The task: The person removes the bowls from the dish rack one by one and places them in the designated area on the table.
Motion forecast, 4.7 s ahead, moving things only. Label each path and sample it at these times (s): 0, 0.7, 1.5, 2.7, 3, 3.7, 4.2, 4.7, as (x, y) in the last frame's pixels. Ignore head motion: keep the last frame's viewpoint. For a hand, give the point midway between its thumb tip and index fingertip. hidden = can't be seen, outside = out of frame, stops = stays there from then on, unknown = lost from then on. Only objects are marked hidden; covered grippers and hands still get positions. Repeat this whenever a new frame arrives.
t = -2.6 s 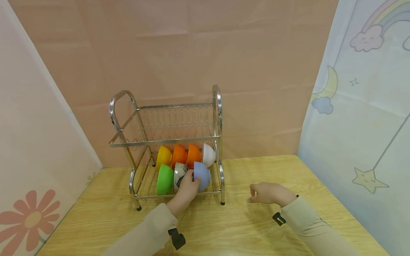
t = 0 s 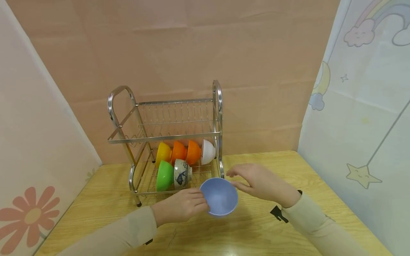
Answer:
light blue bowl: (219, 196) (217, 193) (217, 193) (220, 194) (221, 194) (220, 194) (227, 187) (248, 154)
left hand: (209, 213) (210, 209) (212, 210) (214, 212) (210, 200) (197, 206) (195, 219) (195, 220)
right hand: (233, 183) (226, 213) (229, 209) (234, 209) (234, 209) (235, 209) (243, 203) (256, 169)

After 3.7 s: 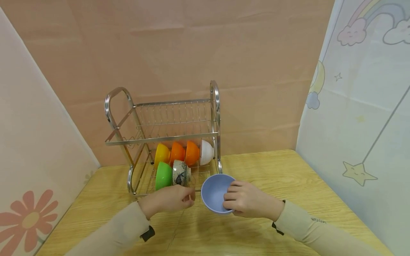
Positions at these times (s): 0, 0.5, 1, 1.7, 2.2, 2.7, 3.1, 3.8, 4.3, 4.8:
light blue bowl: (219, 194) (226, 188) (246, 154) (239, 156) (238, 160) stops
left hand: (196, 206) (195, 220) (195, 220) (195, 221) (195, 220) (194, 222) (195, 222) (195, 222) (192, 223) (195, 206)
right hand: (234, 210) (242, 203) (254, 169) (241, 167) (239, 171) (240, 172) (243, 177) (242, 170) (243, 211) (241, 213)

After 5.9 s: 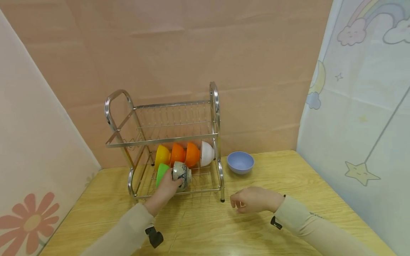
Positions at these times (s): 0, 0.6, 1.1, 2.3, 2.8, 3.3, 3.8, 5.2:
patterned gray ceramic bowl: (181, 175) (182, 176) (184, 171) (214, 201) (215, 200) (215, 198) (213, 196) (217, 195)
left hand: (181, 175) (182, 175) (182, 170) (208, 221) (208, 218) (207, 215) (208, 213) (214, 212)
right hand: (240, 214) (242, 213) (241, 210) (243, 205) (243, 183) (224, 209) (225, 217) (231, 211)

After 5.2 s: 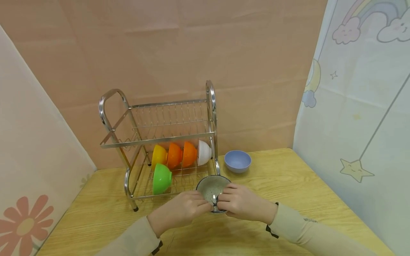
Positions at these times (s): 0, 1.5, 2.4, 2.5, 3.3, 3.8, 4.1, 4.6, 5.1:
patterned gray ceramic bowl: (215, 194) (214, 195) (220, 188) (223, 184) (243, 149) (239, 149) (237, 151) (236, 155) (236, 157)
left hand: (212, 212) (192, 202) (190, 222) stops
right hand: (229, 210) (230, 210) (234, 203) (237, 200) (246, 163) (237, 157) (235, 158) (235, 162) (236, 164)

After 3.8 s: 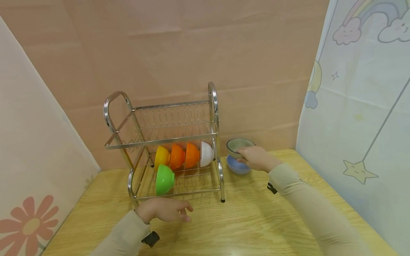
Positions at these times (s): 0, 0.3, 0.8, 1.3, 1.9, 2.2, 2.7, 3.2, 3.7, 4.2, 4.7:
patterned gray ceramic bowl: (241, 150) (239, 152) (239, 156) (239, 158) stops
right hand: (240, 158) (238, 159) (237, 163) (238, 166) (238, 166) (237, 166) (242, 169) (245, 168) stops

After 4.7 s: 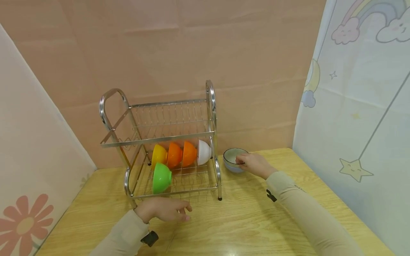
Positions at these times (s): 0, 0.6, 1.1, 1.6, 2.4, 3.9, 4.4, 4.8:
left hand: (193, 220) (193, 221) (192, 221) (192, 221) (170, 170) (164, 177) (162, 175) (165, 170)
right hand: (242, 168) (241, 167) (238, 177) (239, 199) stops

